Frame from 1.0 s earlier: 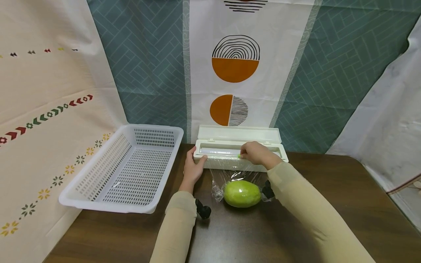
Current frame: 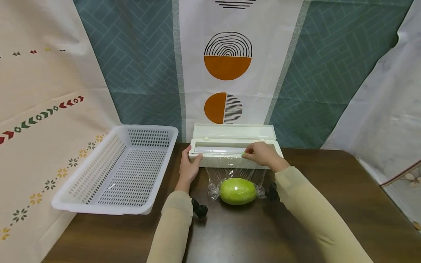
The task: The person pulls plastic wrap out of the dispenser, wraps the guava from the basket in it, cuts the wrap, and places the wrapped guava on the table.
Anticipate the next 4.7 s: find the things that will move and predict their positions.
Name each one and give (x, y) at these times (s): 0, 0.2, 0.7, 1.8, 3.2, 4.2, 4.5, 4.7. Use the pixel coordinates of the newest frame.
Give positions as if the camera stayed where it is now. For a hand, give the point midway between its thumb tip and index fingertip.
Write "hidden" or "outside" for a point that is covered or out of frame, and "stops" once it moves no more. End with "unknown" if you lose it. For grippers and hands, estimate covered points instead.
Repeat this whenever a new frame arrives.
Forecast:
small green slide cutter: (244, 154) hidden hidden hidden (253, 154) (254, 154) stops
right hand: (242, 155) (241, 155) (242, 155) (246, 155) (248, 155) (252, 155) stops

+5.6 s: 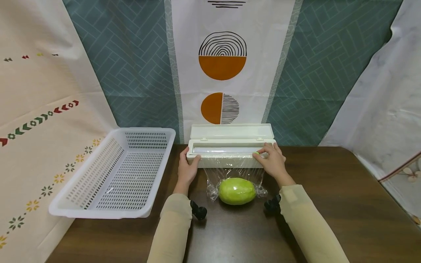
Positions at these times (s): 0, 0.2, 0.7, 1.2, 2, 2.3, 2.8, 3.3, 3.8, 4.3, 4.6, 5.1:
small green slide cutter: (256, 153) (257, 153) (259, 153) (261, 153) (262, 153) (263, 153) (266, 153) (267, 153) (268, 153) stops
right hand: (254, 155) (255, 155) (257, 154) (260, 154) (261, 153) (262, 154) (263, 154) (266, 154) (266, 154) (268, 154) stops

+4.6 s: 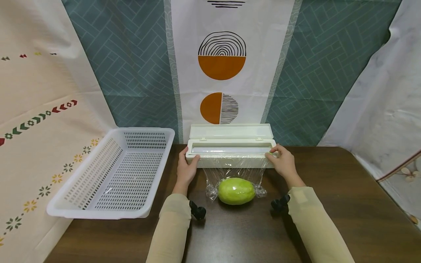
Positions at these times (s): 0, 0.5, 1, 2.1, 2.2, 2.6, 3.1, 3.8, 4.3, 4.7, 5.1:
right hand: (268, 154) (269, 154) (270, 154) (273, 153) (274, 154) (275, 153) (280, 157) (265, 159) (263, 155) (265, 153) (270, 159)

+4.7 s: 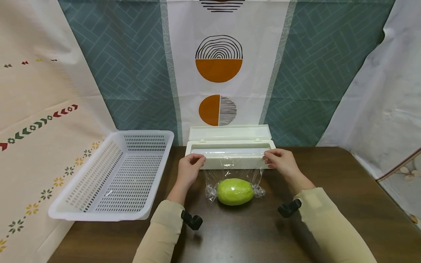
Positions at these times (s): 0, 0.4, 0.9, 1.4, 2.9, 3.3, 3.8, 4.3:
clear plastic wrap sheet: (234, 175) (234, 180) (234, 183) (235, 186) (236, 189) (237, 189) stops
left hand: (203, 158) (198, 164) (198, 171) (198, 180) (201, 197) (206, 187) (220, 184) (236, 192)
right hand: (263, 154) (268, 159) (271, 169) (274, 178) (274, 189) (276, 182) (268, 183) (255, 186)

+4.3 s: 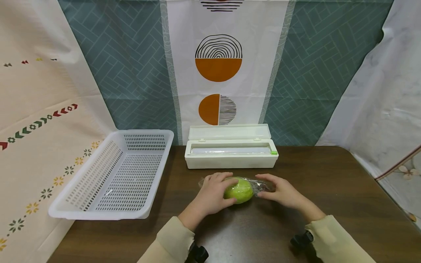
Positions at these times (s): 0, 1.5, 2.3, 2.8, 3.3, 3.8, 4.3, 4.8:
green guava: (236, 190) (235, 182) (233, 178) stops
clear plastic wrap sheet: (239, 188) (237, 181) (236, 178) stops
left hand: (236, 191) (236, 183) (235, 178) stops
right hand: (255, 185) (248, 181) (251, 181) (255, 177) (252, 181) (249, 179) (247, 174) (246, 173)

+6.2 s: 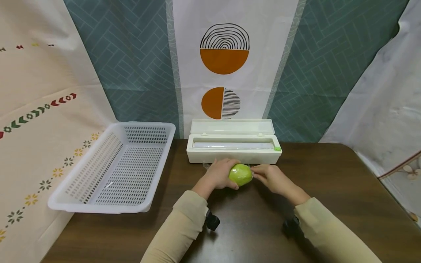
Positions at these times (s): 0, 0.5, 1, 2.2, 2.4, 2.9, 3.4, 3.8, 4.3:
right hand: (249, 174) (250, 176) (249, 172) (254, 174) (253, 174) (249, 175) (250, 178) (253, 181) (251, 172)

